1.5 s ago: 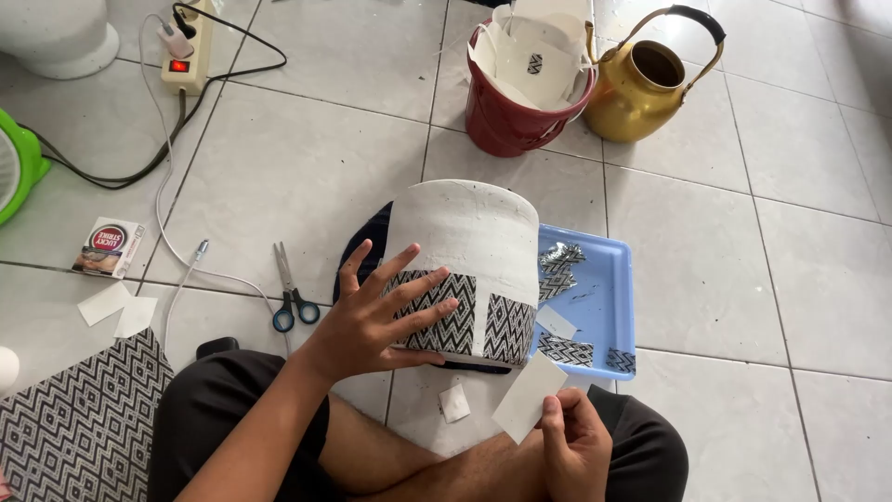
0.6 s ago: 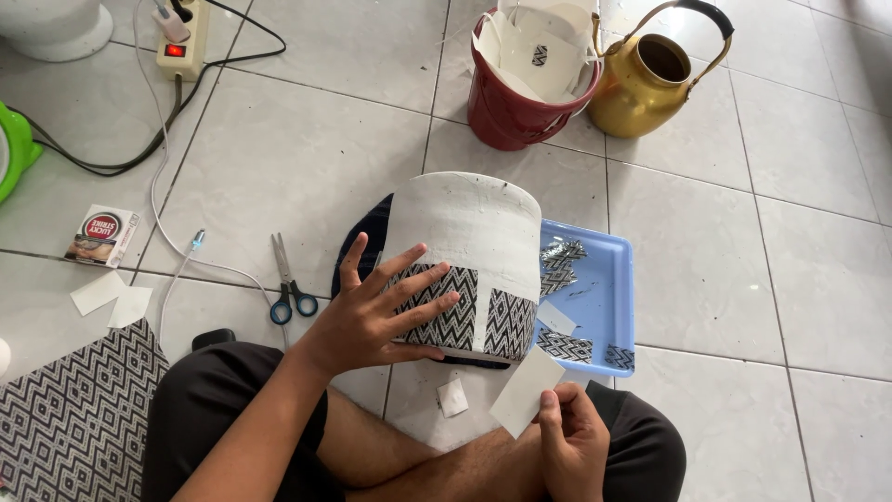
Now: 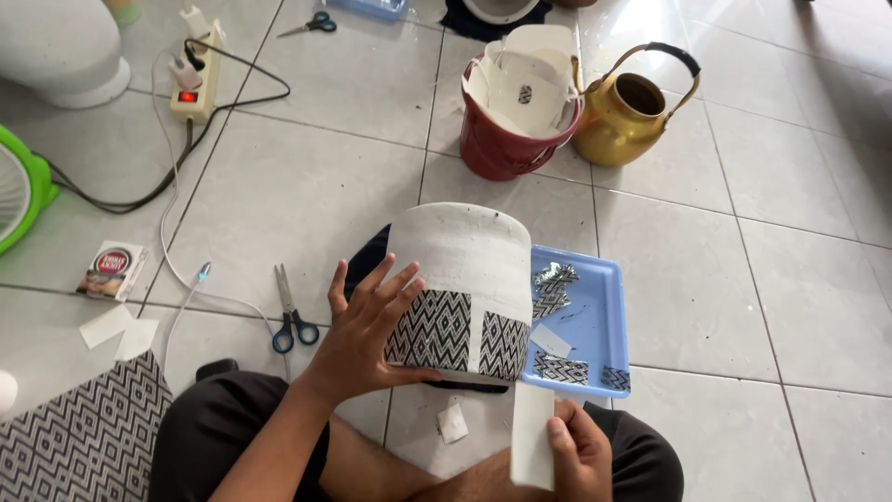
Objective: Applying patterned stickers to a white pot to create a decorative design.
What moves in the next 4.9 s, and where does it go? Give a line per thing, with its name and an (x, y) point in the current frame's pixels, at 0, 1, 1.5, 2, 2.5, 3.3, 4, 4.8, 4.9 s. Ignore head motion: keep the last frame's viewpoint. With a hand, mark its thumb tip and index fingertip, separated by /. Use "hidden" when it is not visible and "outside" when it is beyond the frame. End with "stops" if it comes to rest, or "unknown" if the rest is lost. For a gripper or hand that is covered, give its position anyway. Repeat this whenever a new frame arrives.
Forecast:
white pot with patterned band: (457, 290) (450, 293) (426, 289) stops
left hand: (442, 379)/(422, 285) (421, 373)/(328, 290) (377, 366)/(288, 304) (398, 444)/(385, 437) (413, 429)/(390, 435) (410, 432)/(393, 426) stops
right hand: (554, 419)/(548, 441) (572, 344)/(547, 348) (540, 365)/(531, 369) (577, 319)/(564, 322) (611, 347)/(608, 350) (633, 364)/(624, 379) (628, 385)/(629, 384) (646, 370)/(636, 373) (650, 373)/(638, 368)

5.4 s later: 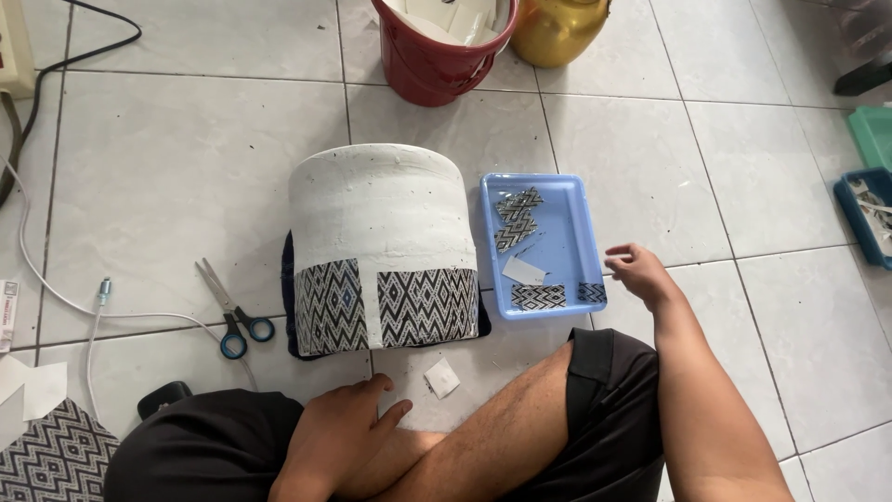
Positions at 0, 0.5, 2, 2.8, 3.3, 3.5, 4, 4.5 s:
small dark patterned sticker scrap: (591, 293) (592, 292) (581, 294) (571, 286) (570, 285) (570, 283) (569, 287) (566, 274)
right hand: (607, 260)/(606, 256) (610, 284)/(603, 284) (574, 281)/(571, 282) (557, 243)/(571, 254) (570, 240)/(573, 250) (574, 251)/(575, 255) (568, 282)/(568, 276) (567, 268)/(569, 266)

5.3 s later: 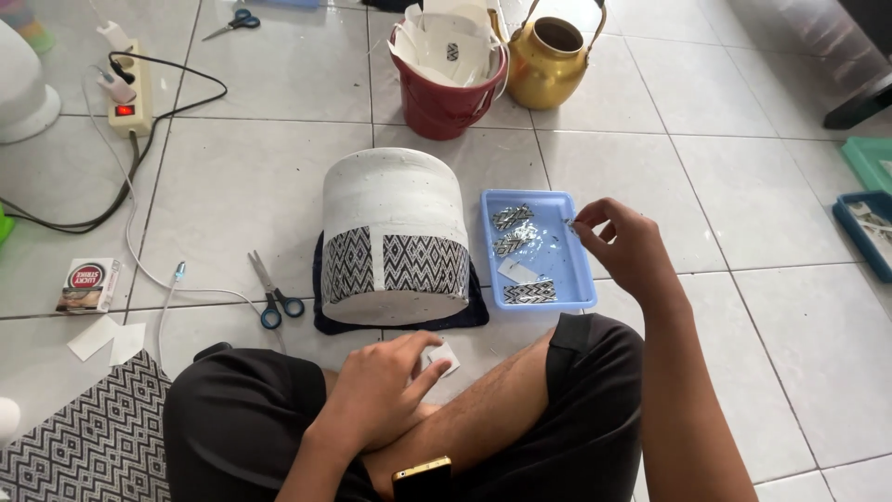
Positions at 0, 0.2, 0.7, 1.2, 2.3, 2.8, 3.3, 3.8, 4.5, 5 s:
small dark patterned sticker scrap: (571, 226) (555, 239) (527, 259) (477, 266) hidden (468, 30) (453, 55) (467, 83) (460, 84) (460, 84)
left hand: (447, 364)/(440, 352) (490, 322)/(485, 298) (516, 260)/(518, 247) (479, 274)/(477, 253) (368, 198)/(348, 192) (235, 188)/(238, 190) (271, 196)/(279, 192) (286, 197)/(288, 189) (269, 197)/(281, 195) (249, 316)/(280, 350)
right hand: (578, 230)/(580, 226) (564, 240)/(566, 224) (538, 259)/(535, 234) (498, 276)/(487, 238) (667, 114)/(653, 105) (492, 39)/(485, 21) (472, 56)/(458, 48) (487, 84)/(492, 85) (525, 190)/(519, 181) (535, 267)/(541, 274)

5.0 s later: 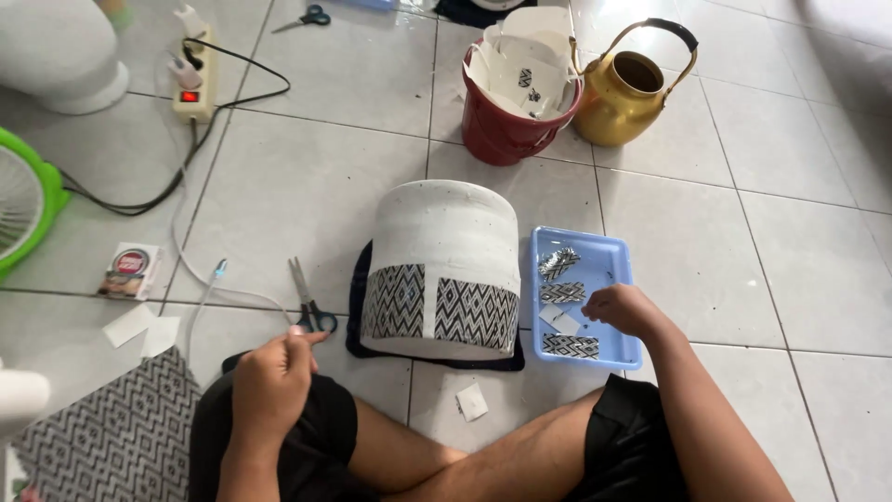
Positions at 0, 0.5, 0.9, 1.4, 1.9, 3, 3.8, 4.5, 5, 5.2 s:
black and white patterned sticker: (570, 346) (570, 346) (570, 346) (570, 346) (570, 346) (568, 338) (592, 322) (597, 311) (609, 306) (609, 305)
left hand: (296, 329)/(320, 368) (364, 420)/(357, 429) (434, 483)/(427, 469) (426, 428)/(445, 422) (471, 405)/(478, 411) (447, 403)/(478, 402) (443, 409)/(483, 385) (575, 368)/(570, 340) (600, 296)/(594, 297) (596, 297)/(594, 298)
right hand: (584, 311)/(588, 318) (594, 340)/(596, 346) (665, 370)/(651, 369) (619, 347)/(619, 348) (598, 349)/(608, 363) (595, 331)/(597, 339) (609, 330)/(607, 327) (605, 318)/(607, 320) (615, 309)/(611, 308) (619, 295)/(616, 297)

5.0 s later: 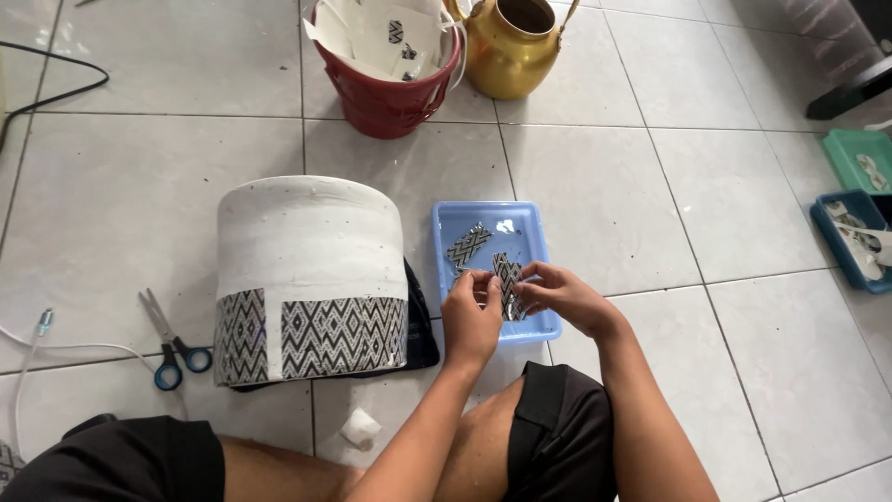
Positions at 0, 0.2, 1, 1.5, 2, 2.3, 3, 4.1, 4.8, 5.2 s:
white pot with patterned band: (311, 279) (311, 279) (311, 279) (311, 279) (311, 279) (311, 279) (307, 279) (286, 285) stops
black and white patterned sticker: (509, 286) (511, 284) (524, 282) (519, 298) (537, 283) (512, 264) (299, 316) (300, 328) stops
black and white patterned sticker: hidden hidden (492, 294) (471, 292) (477, 307) stops
left hand: (495, 279)/(491, 280) (493, 280)/(492, 281) (475, 290)/(477, 296) (484, 307)/(469, 283) (487, 375)/(516, 348) (451, 476)/(470, 464) (284, 385)/(206, 309) (297, 389)/(242, 307) (295, 385)/(265, 317) (292, 396)/(252, 319)
right hand: (515, 288)/(513, 286) (520, 271)/(519, 272) (529, 266)/(530, 270) (523, 286)/(527, 285) (543, 272)/(547, 274) (527, 252)/(530, 257) (296, 288)/(313, 292) (317, 299)/(331, 300) (314, 294)/(325, 302) (319, 291)/(328, 296)

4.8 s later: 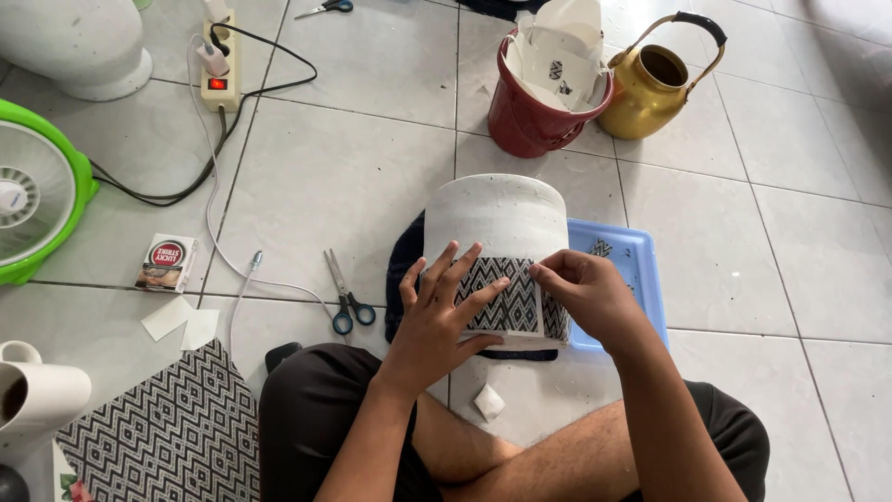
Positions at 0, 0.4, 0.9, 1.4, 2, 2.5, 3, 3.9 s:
white backing paper: hidden hidden hidden hidden (537, 302) (537, 302) (545, 304) (581, 290)
left hand: (508, 340)/(510, 279) (509, 348)/(501, 278) (400, 279)/(392, 274) (392, 270)/(389, 260) (517, 354)/(512, 279) (508, 338)/(512, 287) (508, 339)/(512, 285) (511, 335)/(528, 300)
right hand: (534, 269)/(533, 279) (536, 268)/(534, 275) (538, 268)/(535, 274) (537, 269)/(534, 277) (535, 270)/(533, 277) (538, 268)/(537, 279) (562, 272)/(559, 283) (606, 266)/(599, 272)

